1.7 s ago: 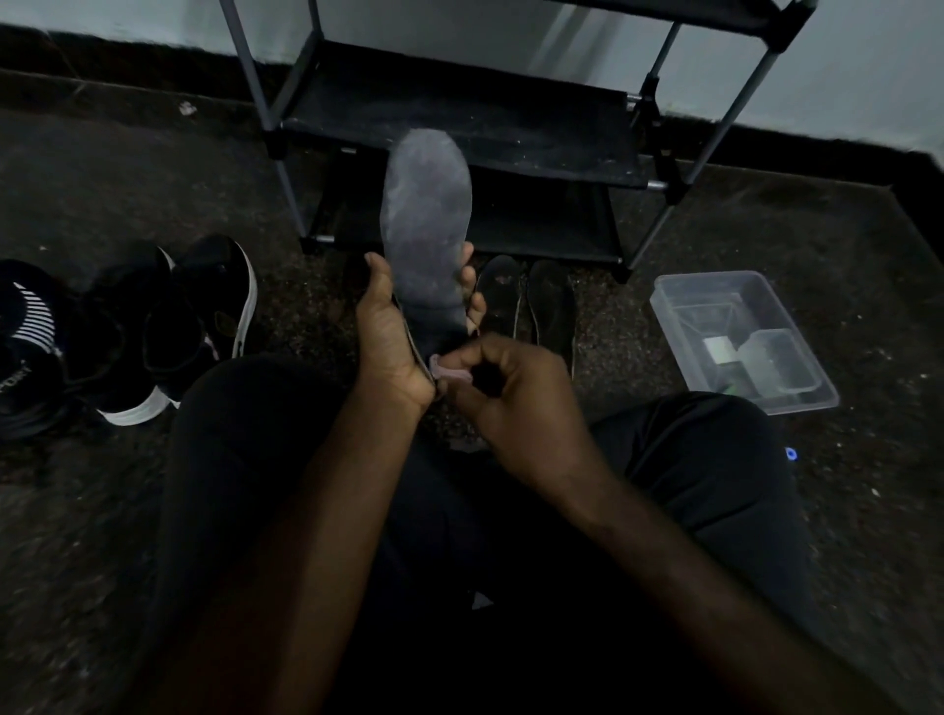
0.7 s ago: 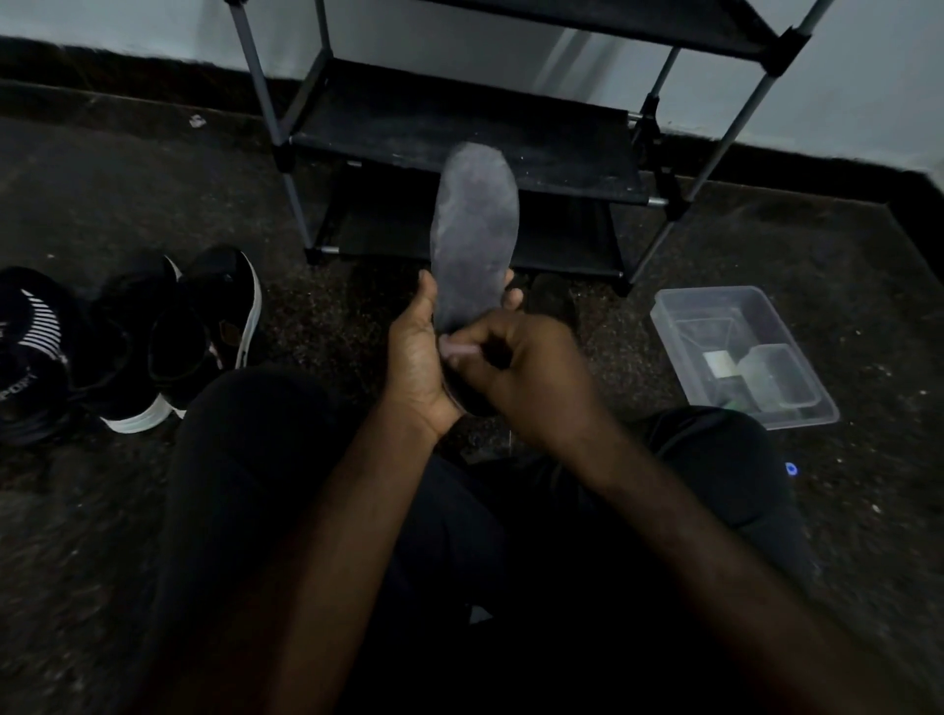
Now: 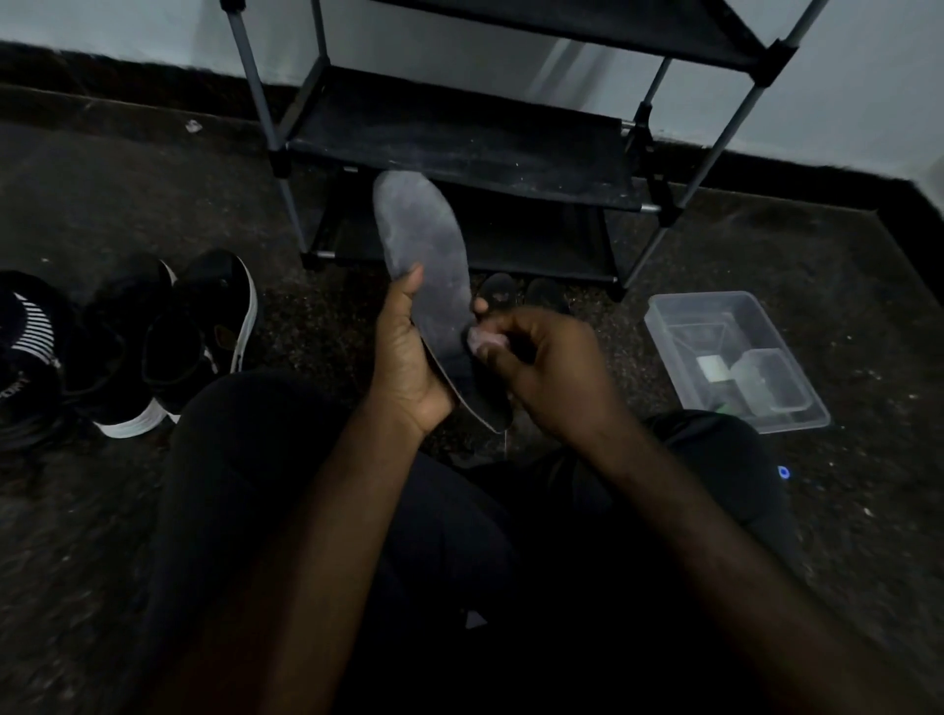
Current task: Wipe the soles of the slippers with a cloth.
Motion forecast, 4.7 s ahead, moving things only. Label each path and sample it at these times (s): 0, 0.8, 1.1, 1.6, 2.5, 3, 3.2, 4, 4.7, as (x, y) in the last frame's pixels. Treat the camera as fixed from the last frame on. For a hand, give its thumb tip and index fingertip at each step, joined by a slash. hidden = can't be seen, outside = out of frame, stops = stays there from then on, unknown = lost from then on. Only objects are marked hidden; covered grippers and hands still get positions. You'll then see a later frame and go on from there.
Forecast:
grey slipper sole: (441, 301) (452, 309) (449, 308) (465, 310) (467, 321) (481, 321) (487, 340) (496, 326) (470, 318)
small pink cloth: (485, 339) (470, 318) (448, 357) (490, 316) (449, 365) (458, 362) (480, 324) (527, 299) (477, 423)
left hand: (435, 265)/(481, 293) (419, 276)/(488, 285) (417, 275)/(481, 279) (433, 281)/(502, 284) (432, 282)/(493, 289) (425, 276)/(493, 286) (444, 282)/(502, 288) (453, 289)/(508, 290) (420, 283)/(489, 277)
right hand: (479, 342)/(475, 338) (475, 321)/(467, 324) (450, 356)/(436, 348) (500, 320)/(490, 319) (458, 373)/(437, 366) (464, 363)/(449, 360) (485, 323)/(473, 322) (535, 296)/(530, 309) (477, 430)/(463, 418)

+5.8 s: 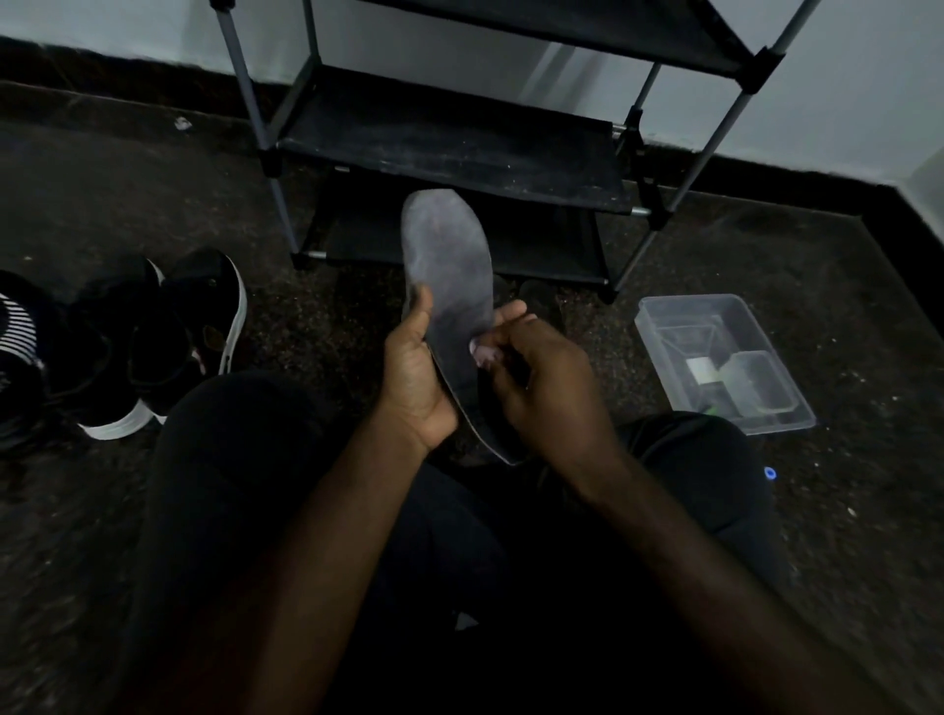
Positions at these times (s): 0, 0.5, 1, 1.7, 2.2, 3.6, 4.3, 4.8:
grey slipper sole: (459, 324) (447, 323) (464, 356) (470, 393) (469, 393) (462, 400) stops
small pink cloth: (484, 352) (464, 365) (465, 319) (445, 356) (445, 373) (445, 381) (449, 327) (446, 325)
left hand: (429, 287)/(500, 301) (416, 283)/(486, 292) (411, 275)/(483, 281) (425, 277)/(502, 299) (421, 276)/(498, 298) (418, 290)/(491, 304) (436, 295)/(498, 311) (438, 291)/(494, 305)
right hand: (489, 357)/(479, 346) (462, 364)/(459, 366) (458, 318)/(457, 314) (450, 353)/(442, 354) (451, 371)/(440, 373) (454, 383)/(440, 397) (457, 323)/(445, 335) (456, 326)/(444, 337)

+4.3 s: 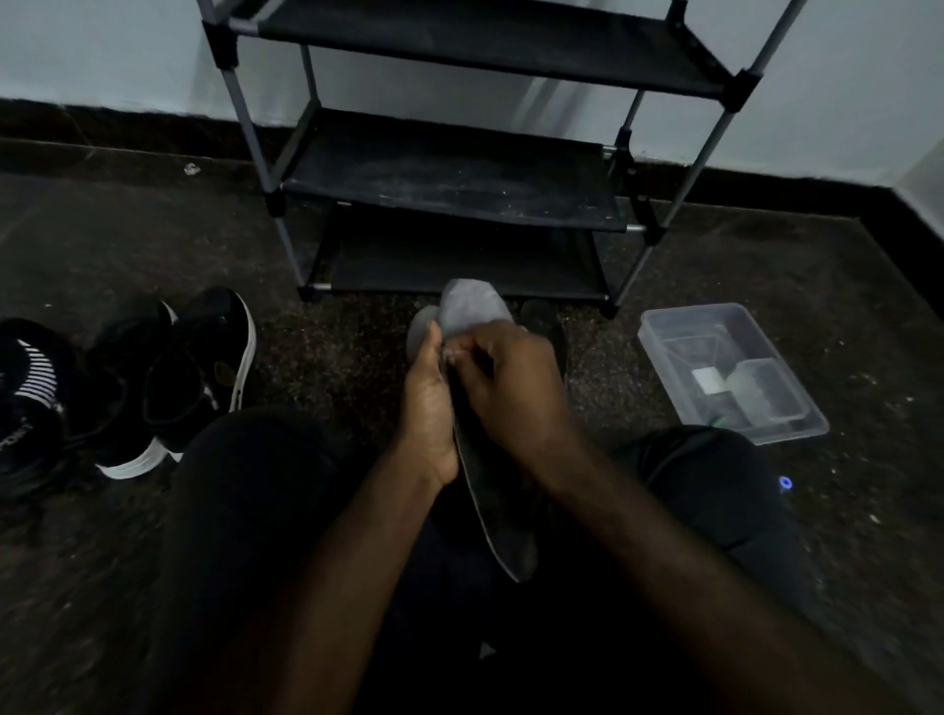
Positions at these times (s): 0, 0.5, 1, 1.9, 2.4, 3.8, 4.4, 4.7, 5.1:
grey slipper sole: (474, 431) (469, 426) (466, 417) (474, 406) (468, 402) (477, 393) (458, 376) (459, 388) (481, 390)
small pink cloth: (451, 355) (449, 353) (454, 397) (457, 406) (460, 385) (472, 359) (479, 381) (476, 383) (493, 329)
left hand: (438, 324)/(500, 335) (439, 320)/(495, 329) (426, 309)/(498, 319) (442, 317)/(486, 320) (436, 319)/(495, 332) (437, 320)/(497, 322) (406, 315)/(480, 325) (444, 317)/(497, 329) (458, 329)/(495, 337)
right hand: (459, 351)/(448, 363) (458, 353)/(447, 364) (460, 393)/(449, 401) (462, 404)/(447, 407) (464, 385)/(450, 395) (473, 354)/(467, 363) (477, 377)/(473, 386) (474, 384)/(467, 386) (499, 328)/(493, 346)

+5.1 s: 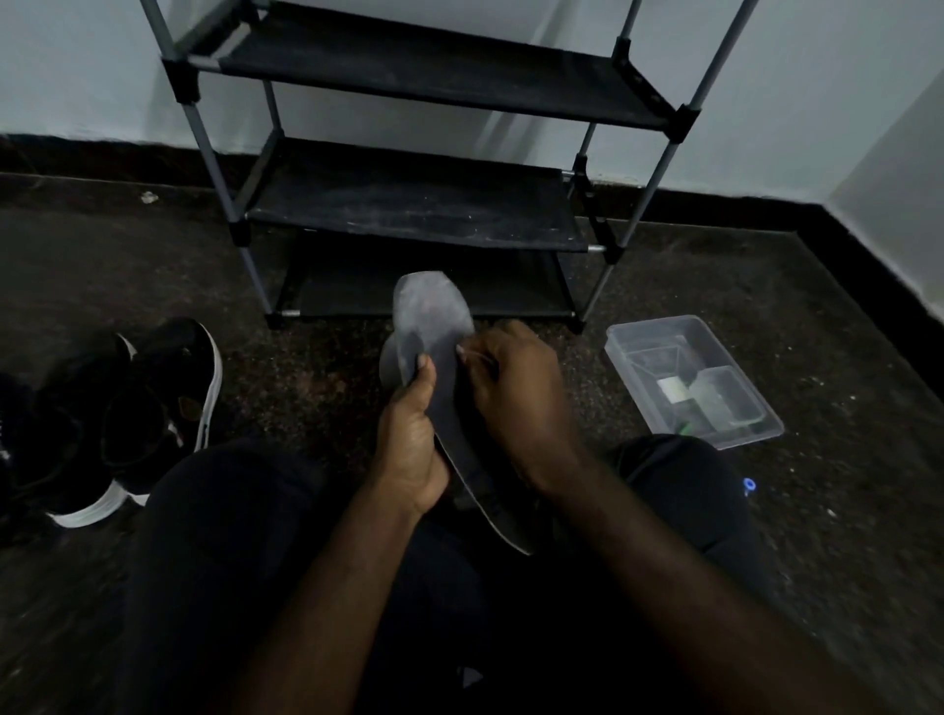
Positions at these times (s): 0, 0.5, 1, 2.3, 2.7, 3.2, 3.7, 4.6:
grey slipper sole: (456, 413) (458, 410) (448, 404) (448, 391) (427, 386) (422, 380) (418, 379) (426, 407)
small pink cloth: (465, 352) (467, 373) (457, 395) (468, 364) (462, 414) (451, 415) (451, 407) (399, 399)
left hand: (431, 354)/(467, 360) (429, 358)/(466, 362) (428, 361)/(472, 358) (420, 350)/(465, 351) (377, 344)/(456, 341) (382, 348)/(451, 342) (375, 348)/(455, 338) (346, 329)/(433, 332)
right hand: (471, 351)/(466, 369) (471, 373)/(465, 385) (466, 395)/(458, 402) (469, 360)/(470, 367) (460, 412)/(457, 416) (453, 413)/(455, 416) (451, 406)/(451, 408) (397, 398)/(396, 392)

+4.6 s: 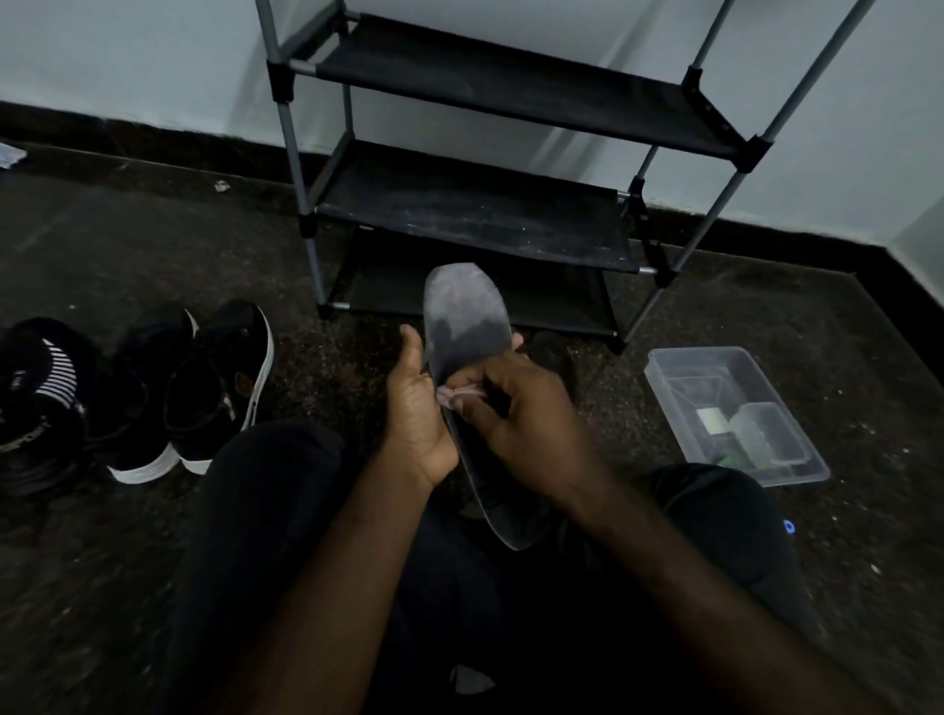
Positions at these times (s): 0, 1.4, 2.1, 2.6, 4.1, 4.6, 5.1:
grey slipper sole: (475, 407) (482, 454) (466, 459) (466, 462) (480, 459) (478, 476) (478, 475)
small pink cloth: (454, 395) (462, 352) (448, 379) (448, 383) (473, 348) (466, 322) (472, 338)
left hand: (409, 324)/(487, 335) (439, 336)/(503, 342) (424, 327)/(503, 339) (428, 335)/(489, 331) (458, 329)/(474, 308) (496, 340)/(517, 336) (479, 425)/(502, 324)
right hand: (453, 395)/(452, 389) (465, 352)/(461, 349) (458, 378)/(446, 378) (459, 381)/(444, 381) (466, 346)/(456, 347) (470, 321)/(467, 323) (474, 342)/(466, 335)

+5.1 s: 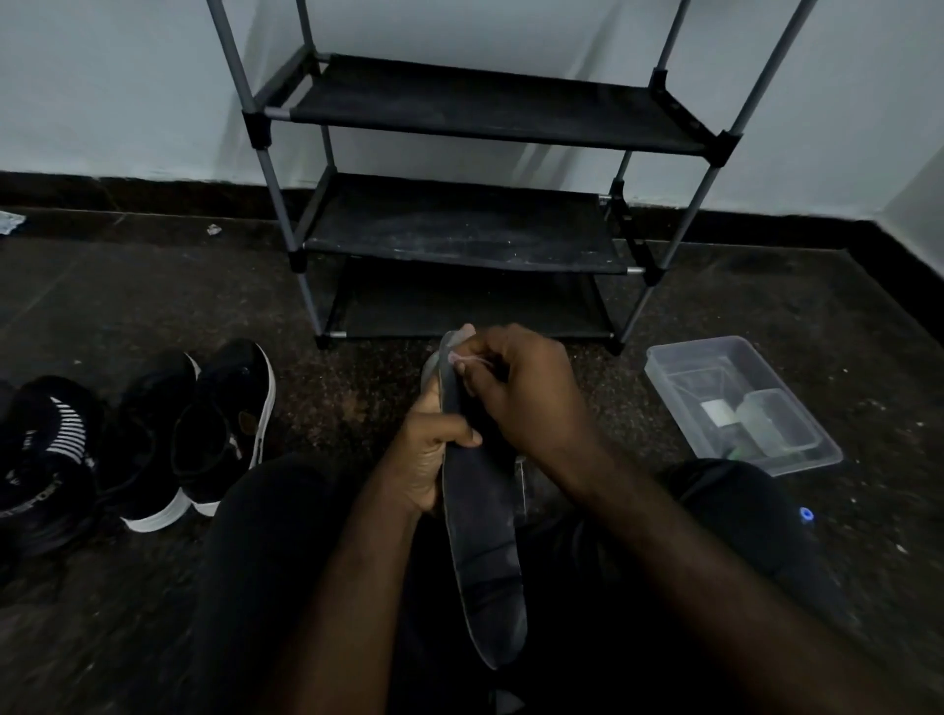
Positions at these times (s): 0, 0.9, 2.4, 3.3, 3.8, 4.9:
grey slipper sole: (481, 494) (478, 498) (480, 499) (476, 481) (505, 472) (485, 479)
small pink cloth: (462, 358) (456, 371) (471, 346) (506, 378) (480, 360) (461, 408)
left hand: (477, 444)/(491, 341) (488, 452)/(490, 350) (501, 453)/(514, 355) (437, 359)/(498, 364) (454, 360)/(498, 365) (433, 364)/(486, 367)
right hand: (465, 362)/(456, 356) (462, 366)/(453, 365) (480, 343)/(475, 344) (512, 365)/(497, 355) (477, 354)/(473, 354) (460, 408)/(462, 418)

